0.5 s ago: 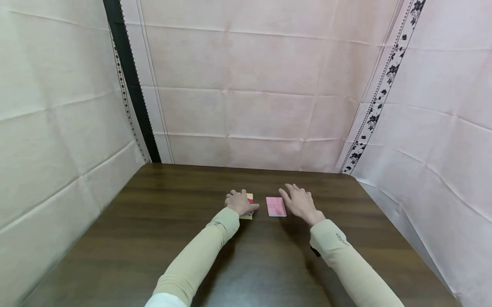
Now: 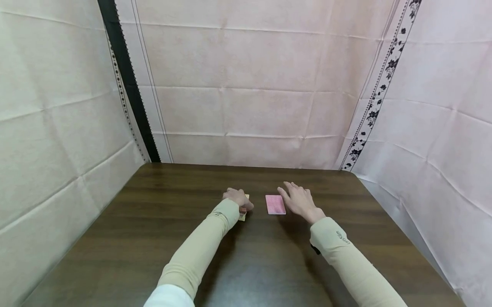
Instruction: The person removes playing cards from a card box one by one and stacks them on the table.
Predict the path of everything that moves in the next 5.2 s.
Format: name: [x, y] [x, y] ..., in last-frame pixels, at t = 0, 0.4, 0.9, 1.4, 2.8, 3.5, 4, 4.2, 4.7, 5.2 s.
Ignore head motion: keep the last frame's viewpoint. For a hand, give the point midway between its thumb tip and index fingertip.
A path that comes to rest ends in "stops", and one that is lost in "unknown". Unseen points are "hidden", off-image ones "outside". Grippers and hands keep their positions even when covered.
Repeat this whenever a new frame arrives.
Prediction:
red and yellow card box: [243, 206] [232, 202] [230, 195] [230, 191] [231, 188] [227, 187] [226, 187] [226, 187] [227, 188] [233, 187]
pink-backed playing card: hidden hidden hidden hidden [238, 191] [272, 194] stops
left hand: [244, 200] [234, 194] [235, 189] [225, 187] [220, 183] [215, 182] [215, 182] [216, 182] [216, 183] [225, 183]
right hand: [279, 186] [273, 187] [244, 188] [235, 196] [239, 199] [274, 196] [271, 202] [270, 204] [260, 194] [234, 193]

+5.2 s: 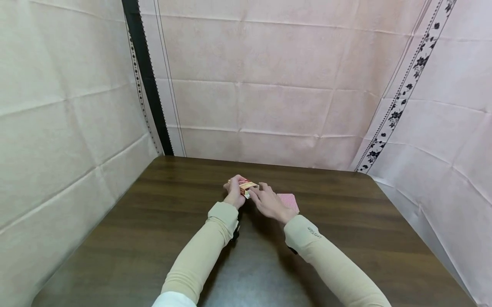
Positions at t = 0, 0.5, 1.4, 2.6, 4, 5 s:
pink-backed playing card: hidden hidden [277, 186] [283, 198] [291, 198] hidden
pink-backed playing card: hidden hidden hidden hidden [259, 190] [286, 190]
right hand: [247, 191] [249, 194] [276, 191] [282, 201] [252, 195] [284, 194]

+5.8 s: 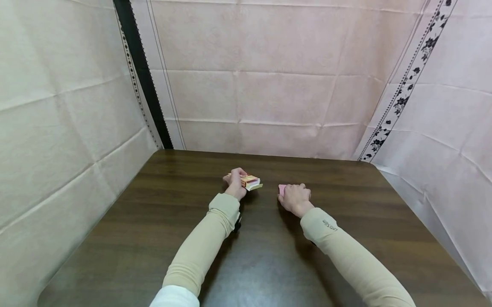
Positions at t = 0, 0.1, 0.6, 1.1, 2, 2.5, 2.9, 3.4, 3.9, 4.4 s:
pink-backed playing card: hidden hidden hidden hidden [259, 186] [259, 187] [265, 187] [285, 190] stops
right hand: [282, 195] [282, 195] [281, 191] [258, 185] [256, 189] [258, 192] [267, 193] [286, 190] stops

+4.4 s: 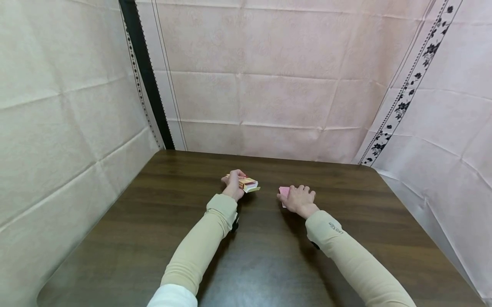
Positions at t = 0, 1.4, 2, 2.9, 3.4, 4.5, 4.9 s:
pink-backed playing card: hidden hidden [270, 185] [286, 192] [285, 193] [293, 192] [293, 192]
right hand: [284, 192] [251, 193] [270, 191] [286, 198] [286, 198] [257, 191] [255, 193]

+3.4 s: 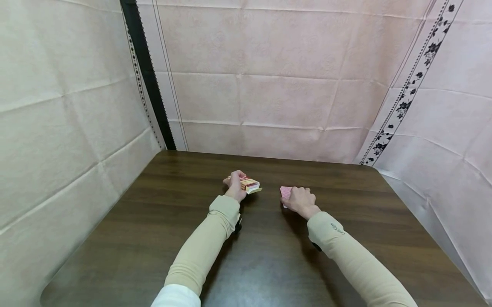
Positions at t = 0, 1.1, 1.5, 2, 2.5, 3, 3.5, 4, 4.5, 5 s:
pink-backed playing card: hidden hidden [257, 189] [263, 190] [286, 188] [286, 191] [291, 193] stops
right hand: [286, 198] [258, 191] [256, 193] [265, 194] [287, 190] [286, 195] [284, 192] [258, 190] stops

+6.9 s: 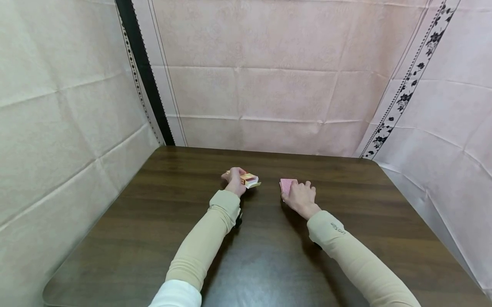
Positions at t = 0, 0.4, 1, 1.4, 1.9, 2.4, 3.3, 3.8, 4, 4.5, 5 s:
pink-backed playing card: hidden hidden hidden hidden [258, 183] [260, 182] [288, 183] [286, 186] stops
right hand: [287, 189] [287, 191] [256, 184] [255, 187] [254, 188] [259, 186] [287, 187] [285, 189] [285, 189] [262, 181] [252, 186]

